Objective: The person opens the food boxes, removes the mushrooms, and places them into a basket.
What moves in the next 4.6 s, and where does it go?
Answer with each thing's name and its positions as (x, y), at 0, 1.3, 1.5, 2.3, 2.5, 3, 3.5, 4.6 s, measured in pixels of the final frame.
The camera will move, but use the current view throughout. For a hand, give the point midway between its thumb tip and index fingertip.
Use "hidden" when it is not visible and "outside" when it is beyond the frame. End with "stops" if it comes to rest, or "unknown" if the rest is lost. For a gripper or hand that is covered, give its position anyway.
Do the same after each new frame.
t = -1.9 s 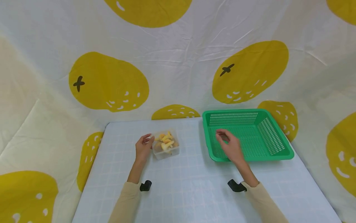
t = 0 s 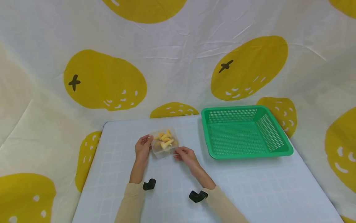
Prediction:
left hand: (150, 136) (155, 150) (157, 150) (159, 150) stops
right hand: (175, 151) (169, 153) (170, 153) (167, 153) stops

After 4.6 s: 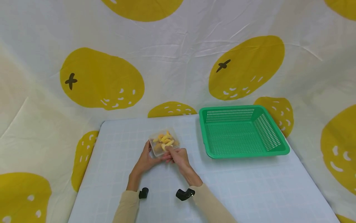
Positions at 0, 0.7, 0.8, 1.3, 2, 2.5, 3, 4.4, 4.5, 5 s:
left hand: (157, 149) (156, 149) (156, 150) (152, 144) (149, 141) stops
right hand: (164, 152) (172, 141) (173, 140) (173, 138) (172, 134) (169, 125) (170, 119) (172, 123) (172, 123) (170, 121)

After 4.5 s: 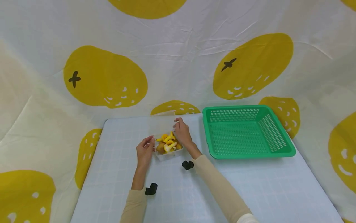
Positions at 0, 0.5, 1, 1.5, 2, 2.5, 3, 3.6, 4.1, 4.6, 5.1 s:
yellow forked mushroom cluster: (170, 138) (170, 138) (170, 138) (170, 138) (170, 138) (170, 138) (172, 139) (178, 138) (193, 129) (211, 125) (218, 131)
right hand: (175, 122) (173, 120) (171, 118) (173, 122) (174, 125) (170, 135) (172, 141) (176, 138) (192, 127) (213, 119) (220, 128)

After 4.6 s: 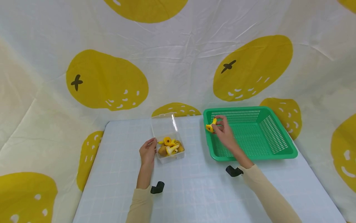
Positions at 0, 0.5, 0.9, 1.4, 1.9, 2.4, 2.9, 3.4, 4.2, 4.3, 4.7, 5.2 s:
yellow forked mushroom cluster: (211, 126) (218, 133) (218, 138) (216, 143) stops
yellow mushroom with pale stem: (171, 149) (171, 149) (171, 149) (171, 149) (171, 149) (171, 149) (171, 149) (171, 150) (174, 146) (176, 146) (183, 146) (193, 138)
right hand: (214, 121) (221, 129) (220, 135) (213, 134) (204, 129) (188, 133) (174, 144) (171, 150) (175, 147) (177, 146) (186, 146) (195, 139)

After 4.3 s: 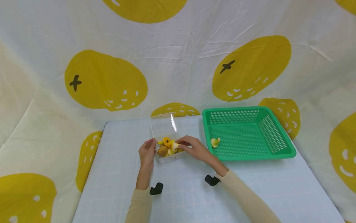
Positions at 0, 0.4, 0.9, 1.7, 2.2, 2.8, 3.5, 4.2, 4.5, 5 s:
yellow mushroom with pale stem: (176, 146) (183, 146) (192, 138) (215, 127) (218, 136) stops
right hand: (177, 146) (185, 146) (194, 139) (218, 129) (220, 137) (216, 129) (196, 131) (173, 137) (168, 141) (169, 145)

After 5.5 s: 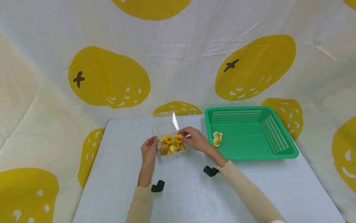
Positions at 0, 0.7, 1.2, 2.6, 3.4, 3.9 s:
yellow mushroom with dark-centred cap: (179, 139) (195, 131) (211, 126) (227, 140) (238, 139) (238, 139)
right hand: (178, 138) (198, 132) (215, 126) (229, 141) (216, 128) (200, 128)

